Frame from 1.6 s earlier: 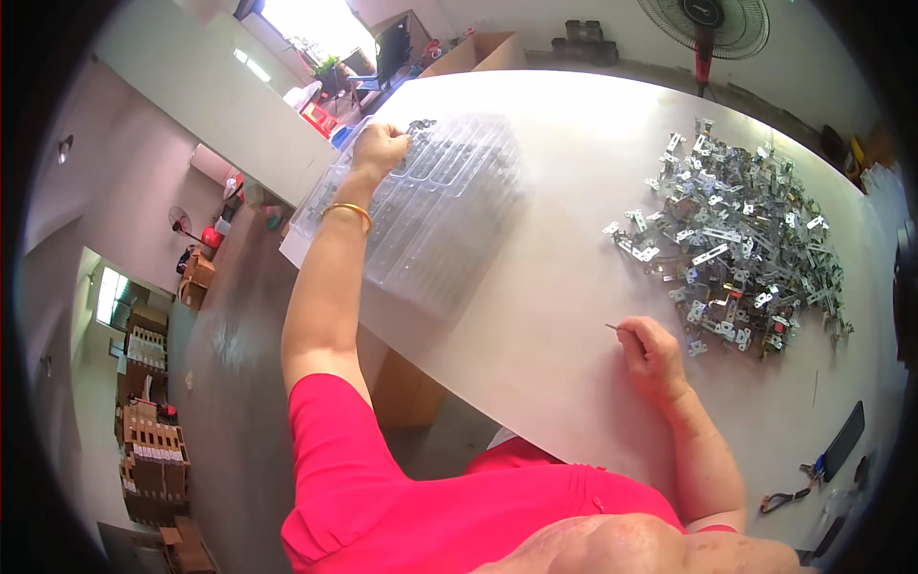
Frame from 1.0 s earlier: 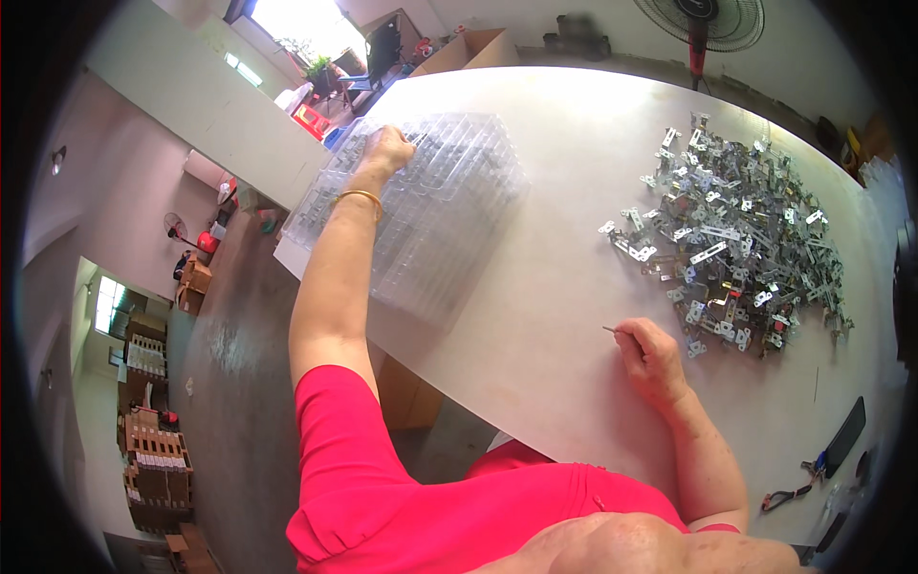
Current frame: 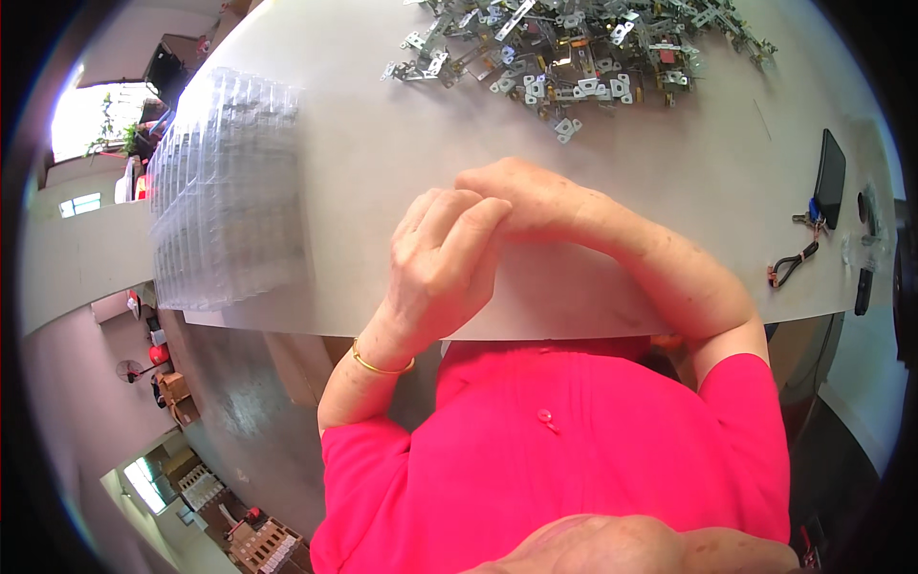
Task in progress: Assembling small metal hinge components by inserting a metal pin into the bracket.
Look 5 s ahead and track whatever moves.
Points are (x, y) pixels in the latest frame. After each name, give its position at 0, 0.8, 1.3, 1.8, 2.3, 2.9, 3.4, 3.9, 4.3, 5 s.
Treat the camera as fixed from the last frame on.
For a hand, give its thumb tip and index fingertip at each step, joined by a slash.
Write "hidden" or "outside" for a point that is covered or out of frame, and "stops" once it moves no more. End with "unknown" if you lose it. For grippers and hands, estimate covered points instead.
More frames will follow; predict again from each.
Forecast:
left hand: (492, 215)/(497, 211) (505, 241)/(531, 219) (503, 245)/(528, 224) (502, 246)/(528, 225) (506, 243)/(530, 226) (510, 227)/(504, 212) (457, 189)/(448, 182) (517, 223)/(513, 204) (518, 229)/(511, 218) (519, 229)/(513, 221)
right hand: (478, 221)/(475, 209) (492, 243)/(480, 236) (491, 242)/(480, 234) (491, 245)/(478, 234) (491, 242)/(479, 233) (487, 240)/(486, 231) (482, 225)/(482, 229) (490, 236)/(482, 229) (498, 247)/(480, 231) (496, 244)/(488, 226)

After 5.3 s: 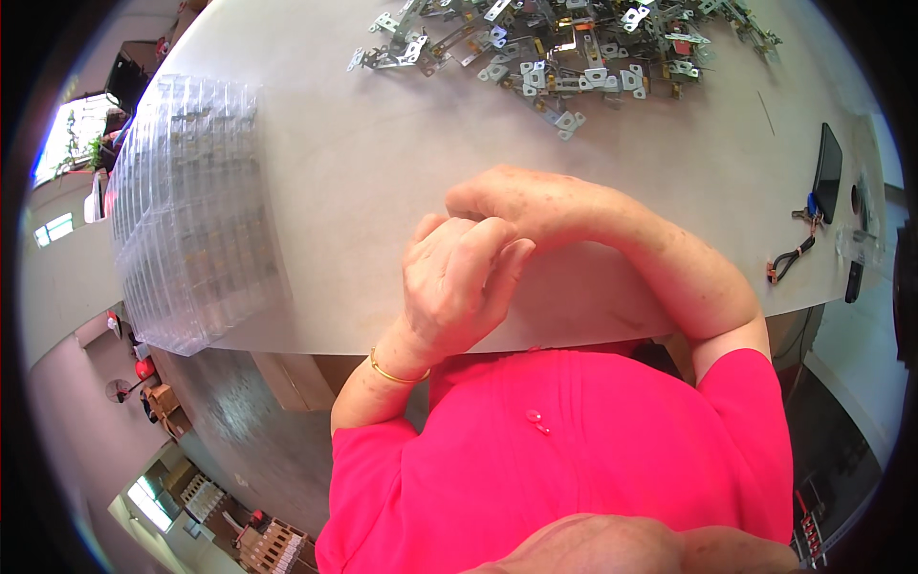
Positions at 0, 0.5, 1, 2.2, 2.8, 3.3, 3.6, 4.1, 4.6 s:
thin metal pin: hidden hidden hidden (454, 222) (453, 219) (438, 187) (438, 187) (440, 190) (446, 186)
slotted metal hinge bracket: (392, 57) (392, 57) (392, 57) (399, 48) (409, 32) (402, 120) (411, 129) (414, 129) (432, 128)
left hand: (520, 240)/(515, 235) (521, 242)/(513, 239) (525, 242)/(523, 234) (416, 31)/(393, 30) (390, 29)/(388, 18) (357, 88)/(368, 90) (363, 110)/(366, 115) (361, 115)/(369, 104) (418, 132)/(424, 110)
right hand: (485, 251)/(486, 230) (487, 251)/(487, 230) (484, 254)/(482, 234) (473, 221)/(483, 232) (473, 219)/(481, 229) (459, 185)/(461, 199) (459, 184)/(462, 198) (461, 185)/(461, 200) (465, 174)/(468, 189)

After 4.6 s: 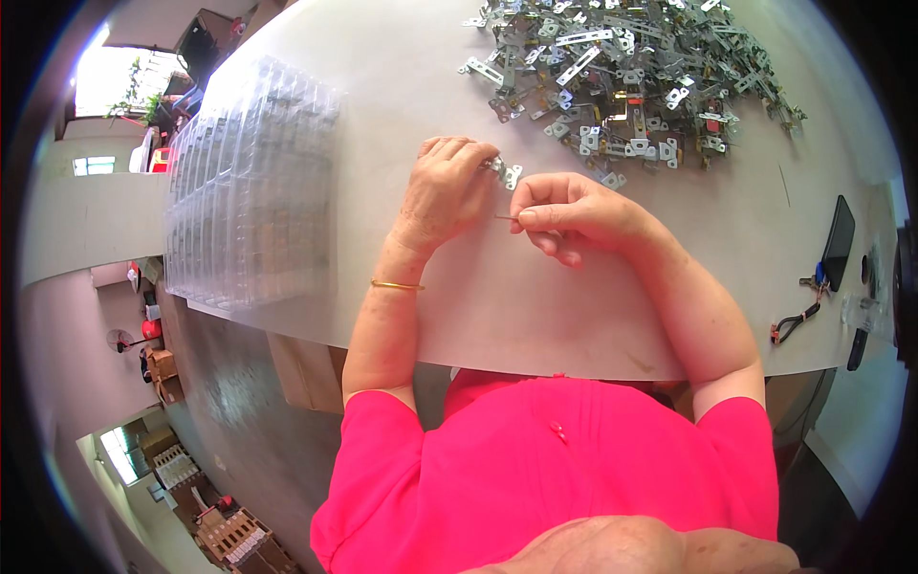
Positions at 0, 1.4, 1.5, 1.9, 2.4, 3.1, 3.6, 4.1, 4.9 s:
thin metal pin: (505, 218) (513, 157) (512, 158) (513, 164) (510, 173) (532, 163) (518, 165) (524, 161) (555, 163)
slotted metal hinge bracket: (498, 168) (498, 156) (497, 157) (503, 162) (505, 172) (490, 155) (498, 162) (508, 170) (544, 175)
left hand: (485, 168)/(494, 150) (488, 157)/(492, 144) (486, 158)/(490, 145) (494, 164)/(498, 150) (494, 172)/(502, 155) (483, 161)/(493, 160) (491, 161)/(499, 154) (500, 171)/(503, 161) (539, 184)/(528, 187)
right hand: (522, 211)/(522, 224) (527, 165)/(522, 158) (526, 167)/(520, 153) (522, 176)/(512, 169) (519, 184)/(516, 185) (534, 176)/(534, 171) (524, 177)/(523, 181) (539, 170)/(530, 167) (566, 154)/(555, 157)

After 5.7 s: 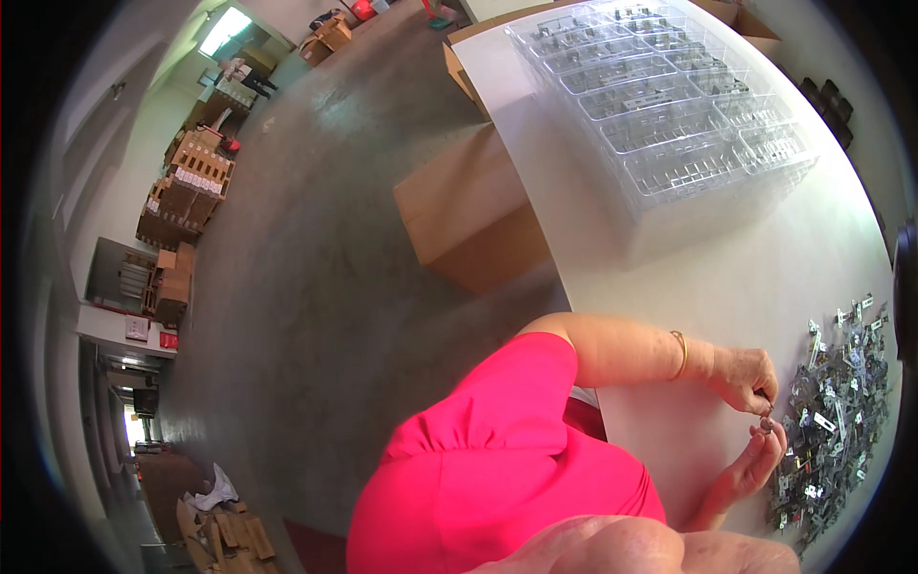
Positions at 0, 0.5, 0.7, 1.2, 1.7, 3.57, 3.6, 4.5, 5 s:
thin metal pin: hidden hidden hidden (783, 394) (789, 358) (760, 372) (759, 369) (766, 350) (769, 349)
slotted metal hinge bracket: (765, 418) (783, 400) (789, 391) (779, 351) (776, 347) (781, 345) (780, 342) (505, 181) hidden
left hand: (760, 413)/(759, 412) (771, 403)/(796, 400) (780, 395)/(798, 393) (784, 342)/(784, 360) (779, 338)/(778, 354) (783, 343)/(777, 351) (783, 340)/(777, 348) (501, 188)/(511, 189) (203, 380)/(209, 373)
right hand: (762, 439)/(763, 430) (785, 451)/(785, 440) (777, 445)/(776, 432) (778, 408)/(776, 402) (783, 372)/(780, 372) (755, 382)/(754, 382) (755, 380)/(753, 380) (763, 359)/(757, 364) (765, 357)/(756, 362)

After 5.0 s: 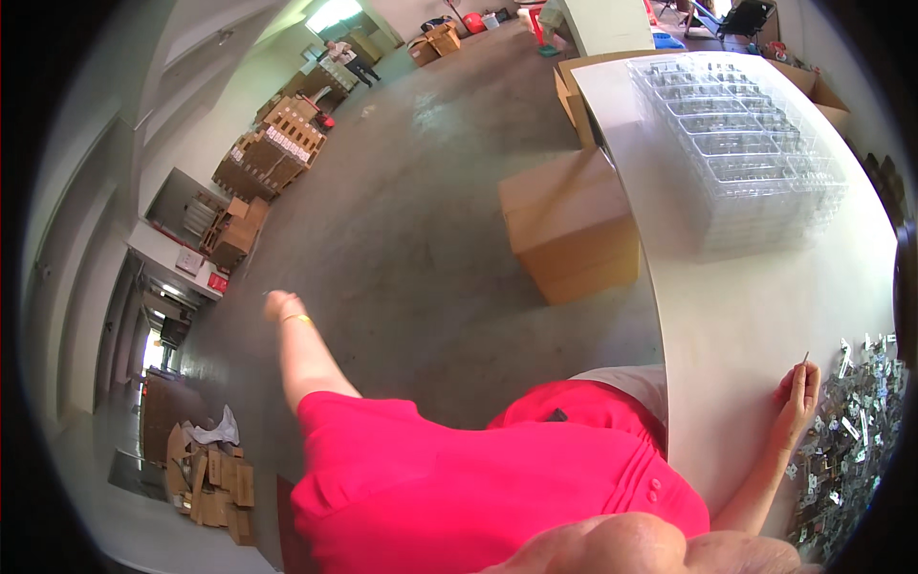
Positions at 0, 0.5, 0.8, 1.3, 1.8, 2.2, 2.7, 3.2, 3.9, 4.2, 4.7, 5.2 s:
thin metal pin: (805, 357) (801, 358) (803, 358) (802, 357) (802, 355) (806, 355) (816, 358) (822, 368) (821, 370) (823, 378) (822, 378) (815, 361)
slotted metal hinge bracket: hidden hidden hidden hidden hidden (417, 157) (835, 347) (810, 309) (812, 317) (818, 323) (821, 329) (809, 338)
left hand: (264, 299)/(273, 294) (214, 300)/(219, 310) (217, 298)/(220, 311) (207, 303)/(210, 317) (208, 298)/(209, 311) (419, 169)/(427, 175) (834, 345)/(826, 363) (814, 310)/(811, 324) (813, 321)/(809, 333) (817, 325)/(813, 337) (820, 328)/(815, 341) (807, 335)/(807, 344)
right hand: (801, 364)/(793, 369) (800, 367)/(793, 373) (801, 367)/(795, 373) (800, 365)/(792, 371) (800, 364)/(793, 371) (802, 364)/(795, 369) (813, 366)/(805, 364) (816, 375)/(810, 372) (816, 381)/(811, 375) (818, 385)/(813, 379) (818, 387)/(815, 379) (808, 374)/(807, 370)

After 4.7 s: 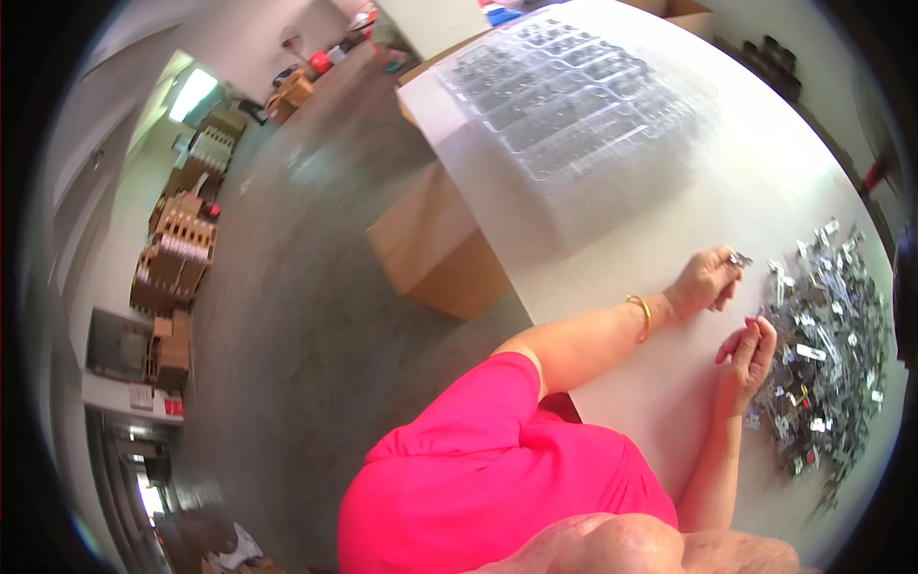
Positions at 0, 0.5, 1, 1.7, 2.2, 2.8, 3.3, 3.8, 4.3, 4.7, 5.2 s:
thin metal pin: (756, 314) (741, 302) (736, 302) (735, 305) (745, 302) (739, 302) (739, 297) (744, 313) (756, 309) stops
slotted metal hinge bracket: (737, 261) (727, 275) (729, 289) (728, 305) (729, 277) (727, 291) (730, 312) (727, 320) (733, 310) stops
left hand: (735, 262)/(735, 276) (723, 274)/(726, 283) (725, 283)/(729, 285) (723, 304)/(726, 303) (726, 275)/(729, 286) (727, 289)/(728, 294) (725, 302)/(727, 304) (722, 315)/(721, 315) (724, 306)/(721, 302) stops
right hand: (754, 325)/(748, 318) (736, 319)/(734, 314) (732, 315)/(731, 315) (735, 315)/(736, 312) (738, 316)/(737, 310) (737, 313)/(734, 311) (740, 324)/(738, 305) (741, 320)/(736, 319) stops

